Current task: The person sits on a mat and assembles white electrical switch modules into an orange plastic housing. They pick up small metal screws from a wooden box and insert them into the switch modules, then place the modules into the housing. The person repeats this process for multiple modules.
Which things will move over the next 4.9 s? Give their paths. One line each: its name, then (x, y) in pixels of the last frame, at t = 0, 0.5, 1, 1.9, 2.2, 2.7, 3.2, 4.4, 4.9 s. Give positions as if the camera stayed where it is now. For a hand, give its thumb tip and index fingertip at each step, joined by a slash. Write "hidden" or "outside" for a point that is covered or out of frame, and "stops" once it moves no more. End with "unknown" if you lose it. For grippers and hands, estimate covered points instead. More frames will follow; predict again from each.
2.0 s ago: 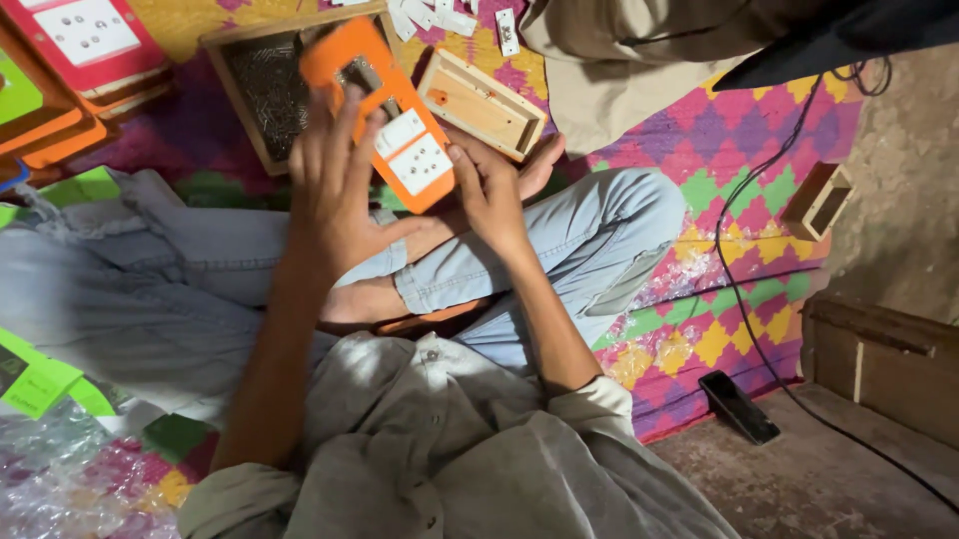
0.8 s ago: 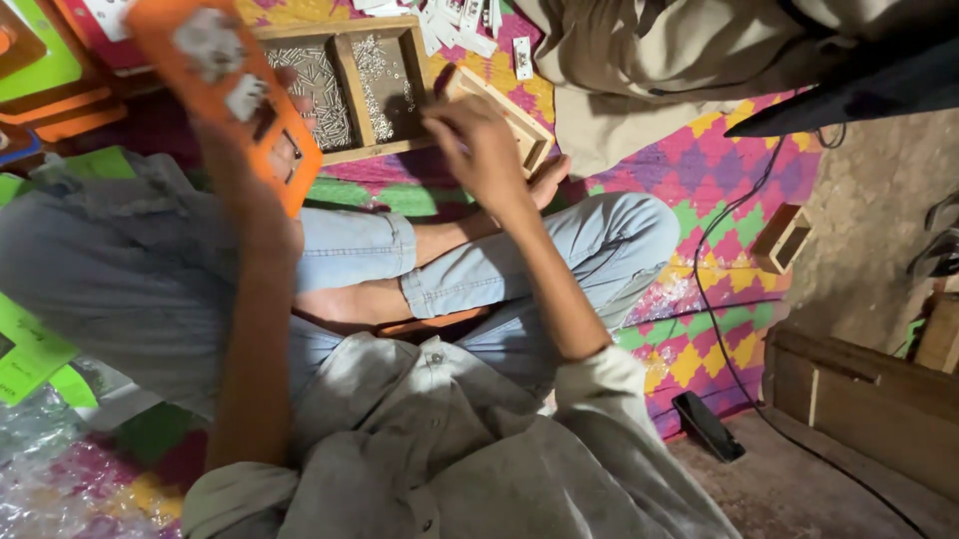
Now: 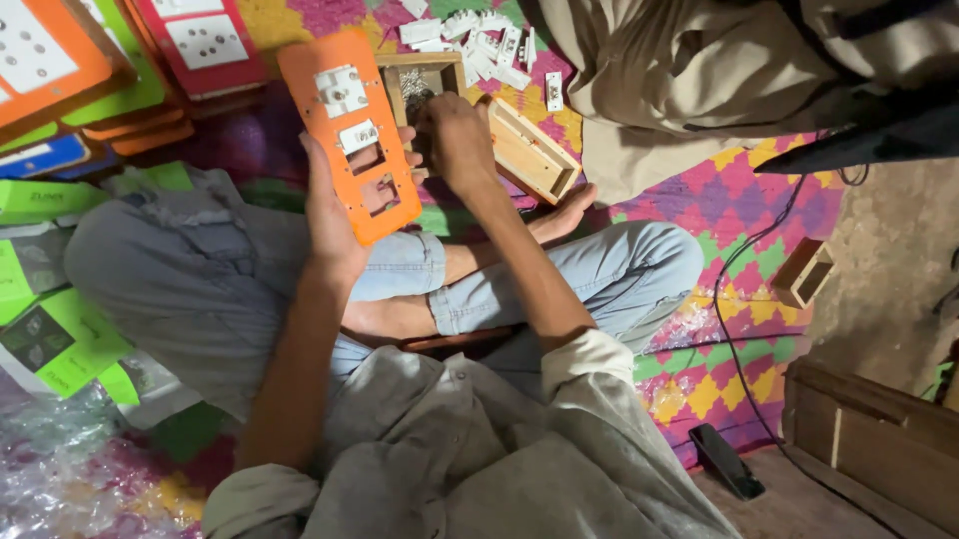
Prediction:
orange plastic switch housing: (352, 135) (412, 166) (413, 171) (423, 175) (399, 164) (402, 163) (403, 164) (462, 177) (409, 166)
left hand: (296, 138)/(384, 114) (371, 154)/(436, 160) (371, 161)/(429, 169) (379, 162)/(443, 167) (353, 156)/(407, 148) (355, 154)/(413, 145) (356, 156)/(412, 147) (469, 212)/(448, 163) (368, 164)/(426, 154)
right hand: (422, 124)/(417, 106) (476, 159)/(467, 146) (451, 175)/(447, 162) (443, 182)/(459, 162) (425, 205)/(428, 174) (424, 206)/(439, 177) (433, 191)/(441, 155) (460, 176)/(448, 163) (442, 174)/(455, 148)

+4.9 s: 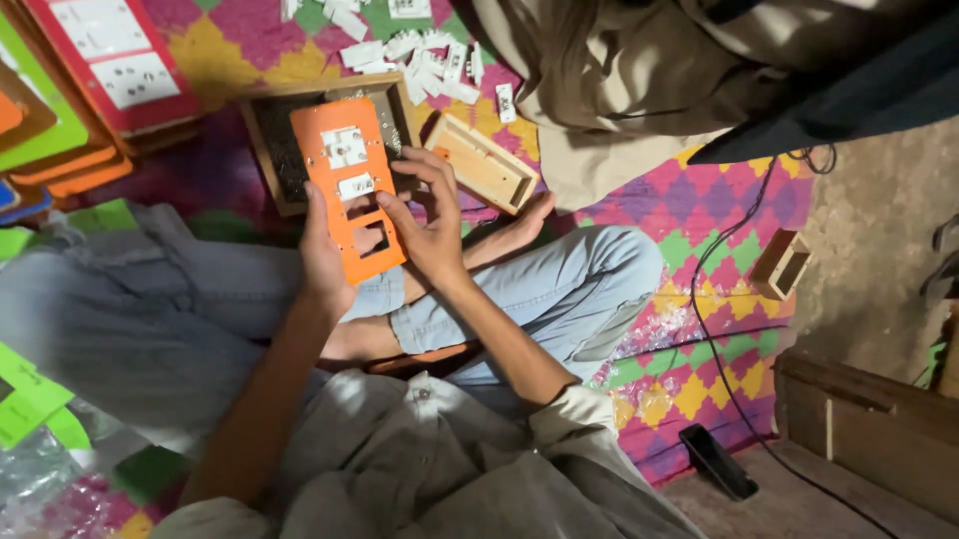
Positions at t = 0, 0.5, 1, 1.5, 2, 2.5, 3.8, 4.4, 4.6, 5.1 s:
orange plastic switch housing: (351, 189) (344, 188) (349, 189) (371, 182) (403, 197) (403, 198) (343, 192) (345, 184) (347, 185) (339, 183)
left hand: (304, 191)/(369, 175) (292, 186)/(361, 172) (301, 187)/(366, 174) (349, 196)/(364, 171) (412, 233)/(379, 182) (410, 235)/(381, 187) (292, 183)/(356, 174) (294, 179)/(359, 166) (297, 178)/(365, 170) (288, 180)/(355, 166)
right hand: (383, 195)/(393, 169) (373, 206)/(382, 184) (378, 201)/(383, 174) (389, 193)/(389, 179) (414, 190)/(392, 181) (406, 197)/(398, 178) (361, 224)/(367, 173) (367, 218)/(387, 177) (365, 215)/(381, 184) (355, 219)/(371, 175)

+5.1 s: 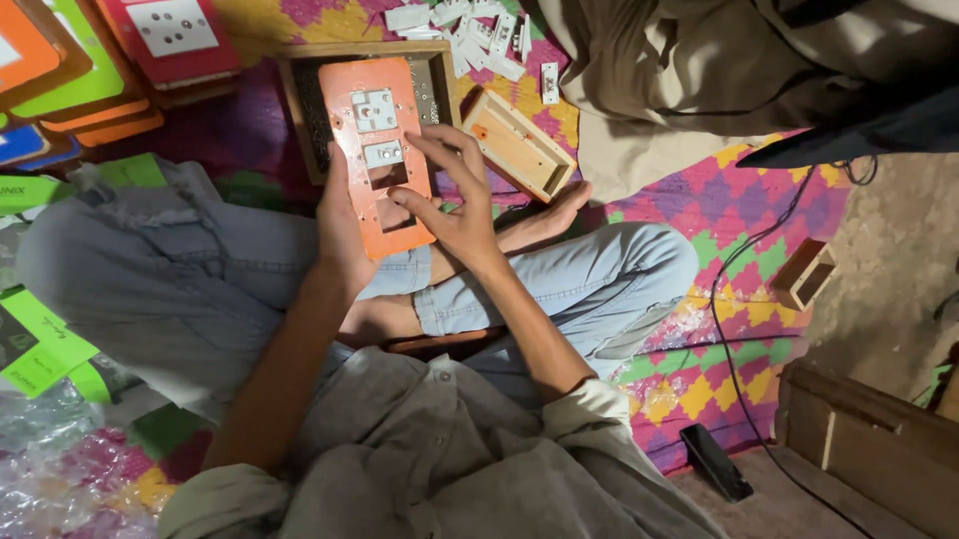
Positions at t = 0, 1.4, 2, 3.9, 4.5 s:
orange plastic switch housing: (379, 157) (429, 162) (467, 242) stops
left hand: (328, 150)/(396, 141) (415, 186)/(383, 134) (473, 244)/(457, 224) (445, 283)/(435, 221) (442, 286)/(440, 229)
right hand: (394, 196)/(415, 153) (456, 160)/(446, 136) (470, 218)/(476, 204) unknown

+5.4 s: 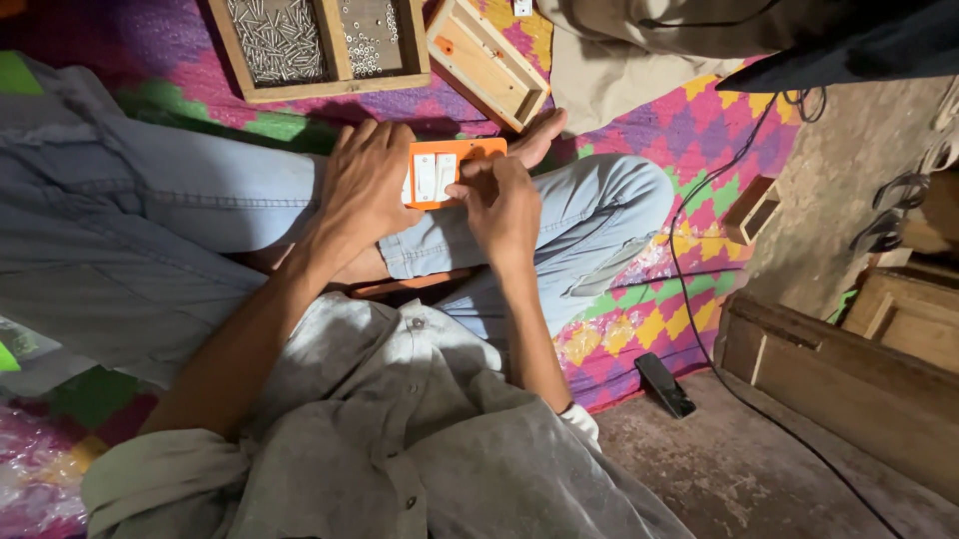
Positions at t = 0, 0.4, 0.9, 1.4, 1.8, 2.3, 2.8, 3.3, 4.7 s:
left hand: (410, 213)/(400, 146) (418, 214)/(403, 143) (427, 214)/(413, 126) (419, 215)/(420, 149) (421, 212)/(413, 164) (426, 212)/(419, 145) (430, 221)/(431, 144) (442, 237)/(440, 141) (438, 223)/(451, 167)
right hand: (448, 190)/(475, 171) (441, 200)/(450, 146) (376, 110)/(376, 77) (265, 22)/(235, 11) (263, 10)/outside (394, 10)/outside (514, 157)/(504, 153) (483, 182)/(483, 164) (488, 174)/(488, 168)

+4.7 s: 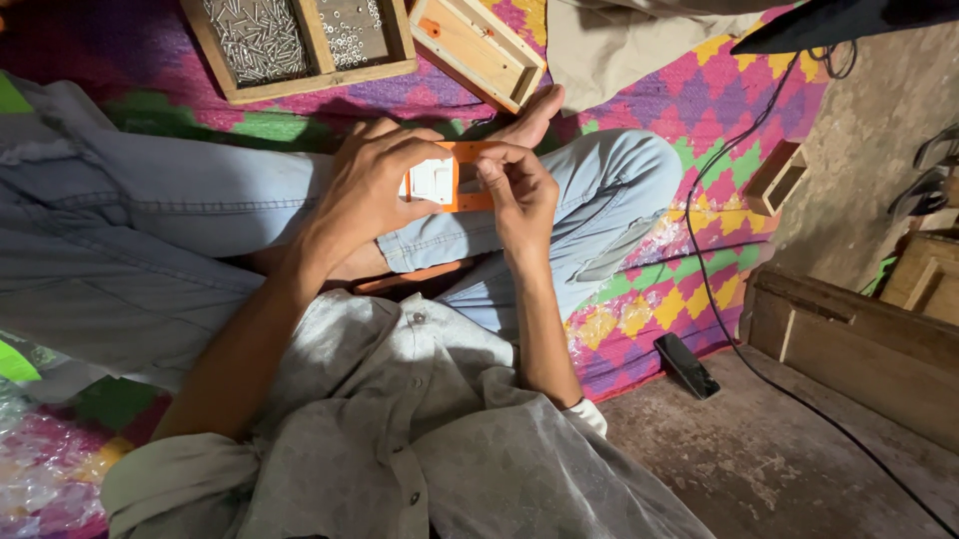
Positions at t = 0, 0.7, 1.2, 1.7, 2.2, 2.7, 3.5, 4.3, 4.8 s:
orange plastic switch housing: (435, 178) (431, 178) (433, 183) (436, 178) (440, 175) (289, 53) outside (337, 53) (340, 57)
white switch module: (444, 180) (441, 182) (442, 184) (444, 181) (444, 179) (381, 130) outside (341, 53) (343, 57)
left hand: (436, 214)/(444, 156) (436, 215)/(438, 134) (431, 217)/(430, 144) (429, 213)/(428, 144) (430, 217)/(438, 151) (324, 98)/(275, 39) (124, 16)/outside (284, 51)/(349, 48) (288, 55)/(354, 52)
right hand: (484, 160)/(483, 154) (444, 168)/(453, 157) (443, 167)/(461, 150) (445, 159)/(462, 145) (483, 122)/(482, 115) (513, 79)/(498, 82) (333, 2)/outside (391, 64)/(381, 44) (382, 68)/(381, 49)

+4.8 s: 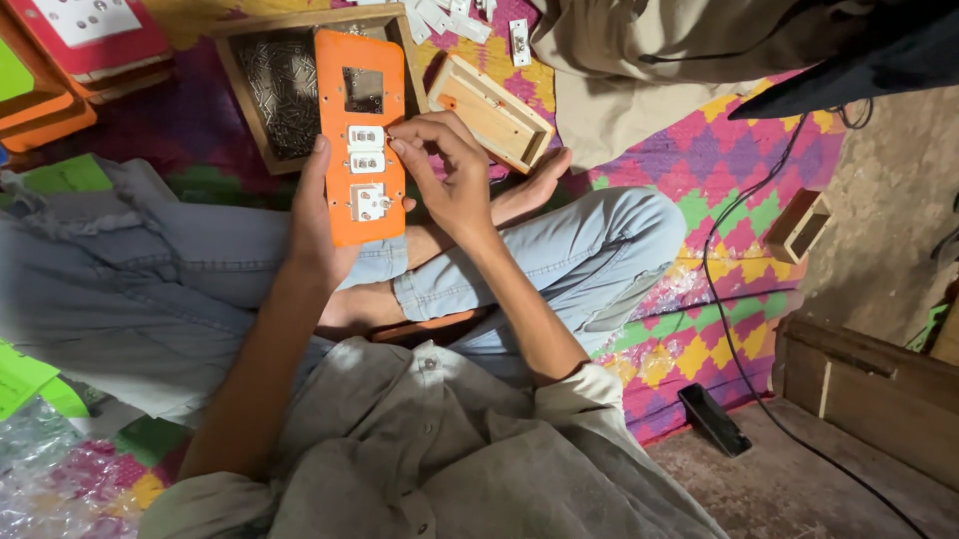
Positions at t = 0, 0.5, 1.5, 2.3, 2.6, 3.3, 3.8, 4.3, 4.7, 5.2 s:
left hand: (318, 139)/(375, 133) (314, 139)/(374, 132) (348, 150)/(383, 138) (347, 151)/(383, 136) (343, 150)/(384, 137) (329, 146)/(382, 140) (343, 150)/(383, 139) (341, 151)/(385, 141) (333, 150)/(385, 143) (321, 144)/(376, 140)
right hand: (399, 146)/(398, 130) (397, 145)/(400, 131) (402, 146)/(409, 132) (403, 148)/(409, 132) (402, 147)/(408, 132) (402, 145)/(409, 134) (400, 146)/(411, 135) (404, 145)/(412, 135) (403, 142)/(410, 134) (421, 143)/(425, 137)

